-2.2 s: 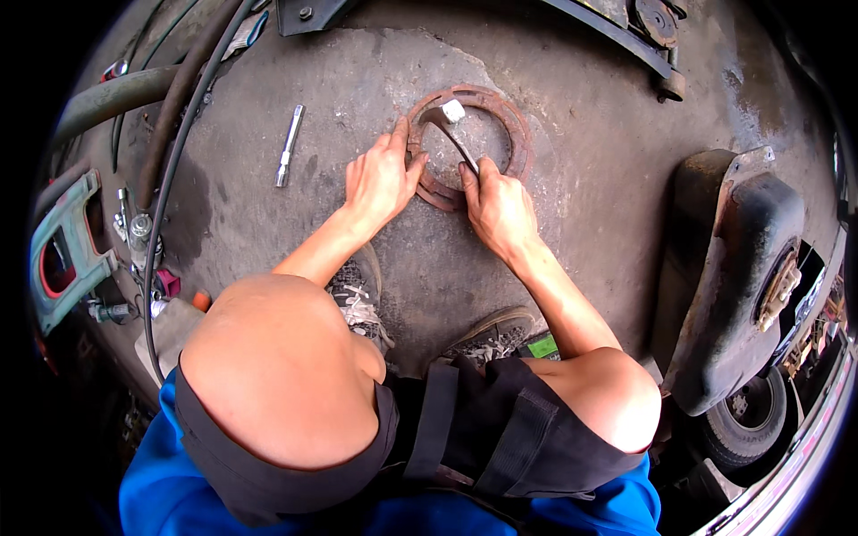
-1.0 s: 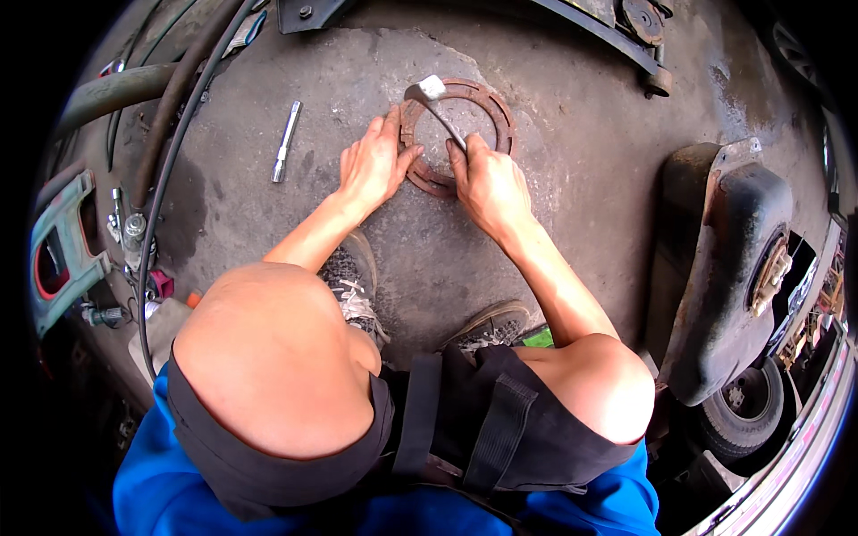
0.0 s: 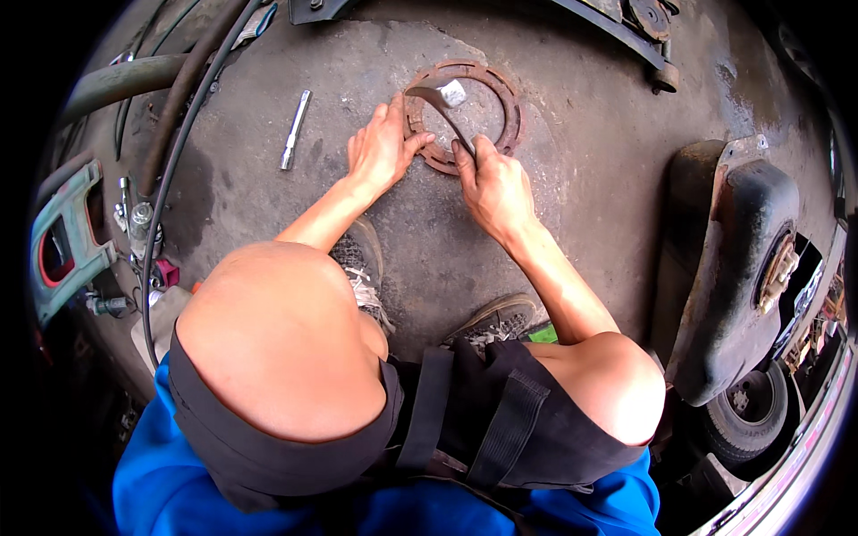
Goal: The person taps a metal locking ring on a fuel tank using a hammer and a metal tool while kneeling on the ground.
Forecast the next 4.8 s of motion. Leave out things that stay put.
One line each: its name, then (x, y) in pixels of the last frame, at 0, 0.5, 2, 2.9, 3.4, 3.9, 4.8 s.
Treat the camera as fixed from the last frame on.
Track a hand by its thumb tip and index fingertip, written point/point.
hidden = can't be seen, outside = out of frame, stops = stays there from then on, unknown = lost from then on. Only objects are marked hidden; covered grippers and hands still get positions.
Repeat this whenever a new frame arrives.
steel pick hammer: (460, 134) (458, 130) (508, 182) (522, 186) (537, 181) (502, 193) (508, 182)
left hand: (429, 139)/(396, 94) (430, 138)/(394, 94) (426, 92)/(411, 62) (426, 90)/(413, 60) stops
right hand: (459, 150)/(479, 163) (459, 149)/(474, 160) (504, 199)/(520, 212) (517, 197)/(529, 211) (527, 198)/(536, 214) (497, 209)/(513, 220) (504, 203)/(520, 214)

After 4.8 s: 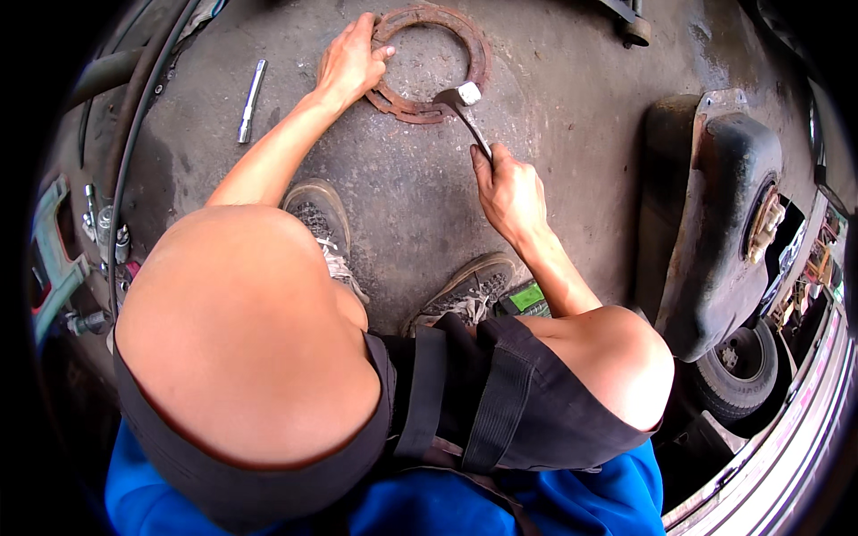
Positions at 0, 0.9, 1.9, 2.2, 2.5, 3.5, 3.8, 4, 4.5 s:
rusty metal locking ring: (426, 63) (428, 62) (431, 64) (418, 85) (414, 85) (413, 105) stops
steel pick hammer: (477, 134) (477, 136) (502, 139) (524, 129) (512, 130) (506, 124) (492, 101) (486, 100) (482, 100)
left hand: (390, 43)/(376, 19) (392, 43)/(378, 19) (391, 48)/(378, 24) (381, 60)/(373, 32) (376, 61)/(370, 32) (385, 68)/(404, 41) (383, 60)/(410, 37) (376, 63)/(412, 38) (374, 65)/(414, 39)
right hand: (474, 155)/(491, 167) (473, 151)/(490, 165) (492, 149)/(506, 166) (509, 133)/(515, 151) (499, 144)/(507, 160) (494, 134)/(501, 151) (484, 115)/(498, 137) (478, 110)/(495, 128) (478, 105)/(493, 121)

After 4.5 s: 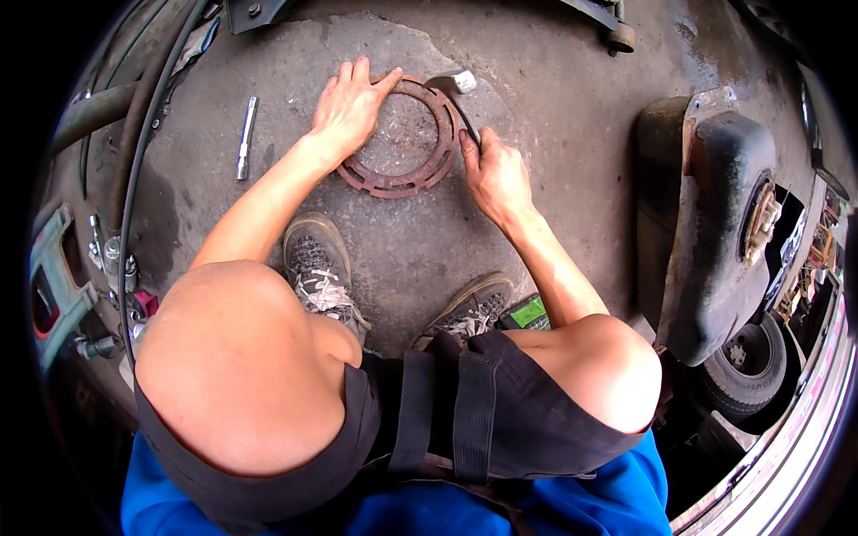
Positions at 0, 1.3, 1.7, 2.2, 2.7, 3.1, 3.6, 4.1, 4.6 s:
rusty metal locking ring: (397, 135) (400, 135) (399, 134) (401, 132) (405, 131) (398, 128) (407, 137) (414, 136) (433, 134)
steel pick hammer: (468, 125) (478, 156) (488, 147) (475, 142) (481, 150) (486, 147) (470, 127) (466, 122) (460, 112)
left hand: (361, 96)/(398, 67) (358, 97)/(401, 68) (356, 97)/(399, 69) (366, 92)/(403, 70) (378, 117)/(371, 72) (393, 200)/(425, 178) (362, 201)/(390, 188) (364, 197)/(391, 185) (381, 194)/(414, 174)
right hand: (464, 131)/(480, 145) (476, 166)/(491, 180) (480, 164)/(493, 179) (468, 157)/(487, 167) (476, 165)/(488, 178) (480, 161)/(492, 176) (464, 146)/(478, 158) (459, 132)/(473, 144) (445, 126)/(462, 133)

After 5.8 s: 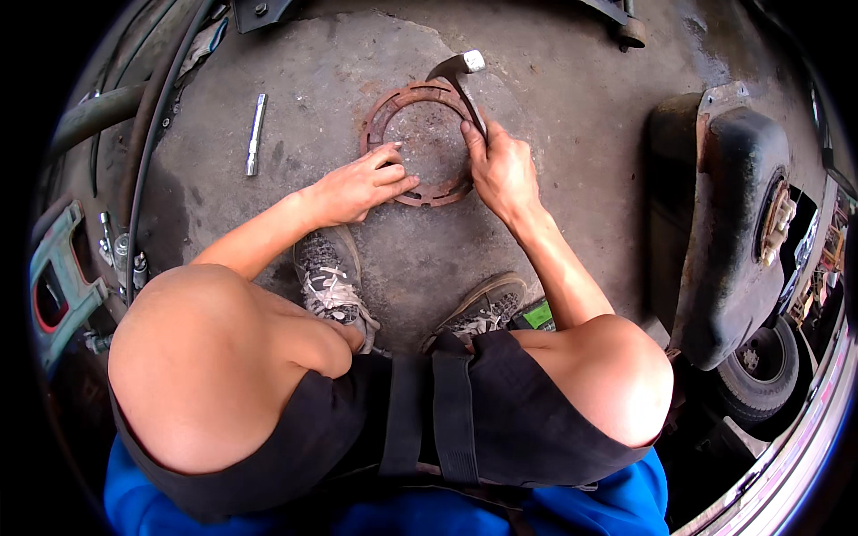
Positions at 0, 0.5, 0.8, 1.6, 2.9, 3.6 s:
steel pick hammer: (472, 111) (469, 113) (463, 109) (491, 123) (510, 159) (517, 166)
right hand: (464, 130)/(477, 139) (464, 129)/(479, 140) (462, 125)/(473, 124) (487, 137)/(504, 156) (503, 168)/(513, 182) (508, 180)/(518, 196)

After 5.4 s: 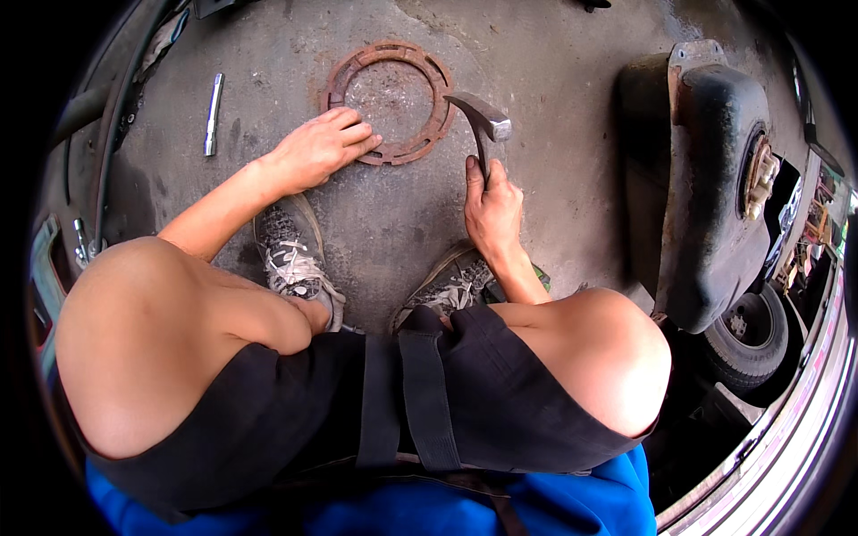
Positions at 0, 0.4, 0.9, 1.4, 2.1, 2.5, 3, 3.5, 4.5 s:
right hand: (469, 161)/(478, 176) (462, 168)/(475, 179) (464, 172)/(474, 185) (461, 164)/(465, 182) (461, 154)/(466, 169) (460, 154)/(469, 171) (463, 141)/(465, 158) (457, 154)/(463, 173) (467, 163)/(471, 190)

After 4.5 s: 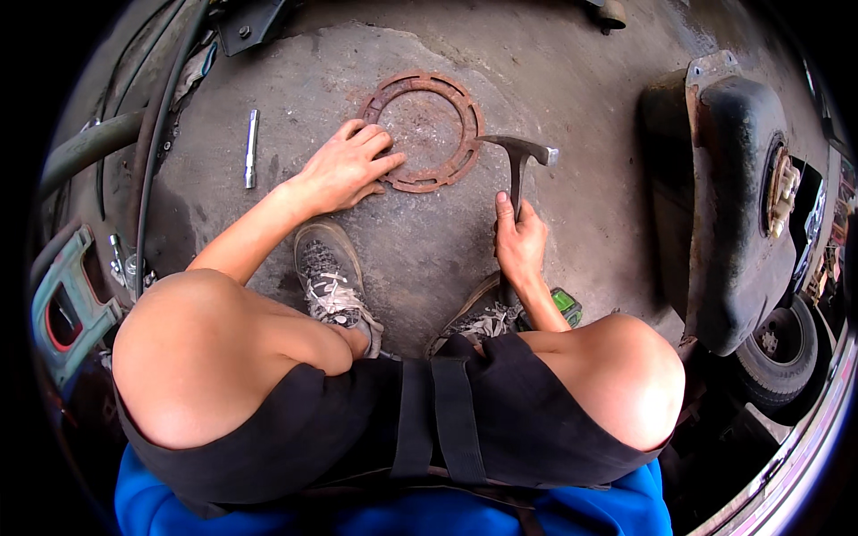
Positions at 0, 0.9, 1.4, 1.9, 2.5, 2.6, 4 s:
rusty metal locking ring: (422, 131) (388, 115) (384, 115) (405, 88) (381, 142) (388, 150) outside
steel pick hammer: (516, 190) (529, 195) (515, 190) (518, 189) (530, 193) (524, 190) (474, 158)
left hand: (378, 186)/(405, 157) (338, 112)/(334, 124) (331, 116)/(328, 124) (347, 99)/(345, 102) (329, 146)/(332, 149) (331, 146)/(332, 150) (353, 102)/(359, 109)
right hand: (499, 195)/(504, 221) (511, 199)/(504, 216) (499, 194)/(499, 213) (503, 193)/(499, 209) (514, 193)/(505, 208) (512, 192)/(508, 206) outside

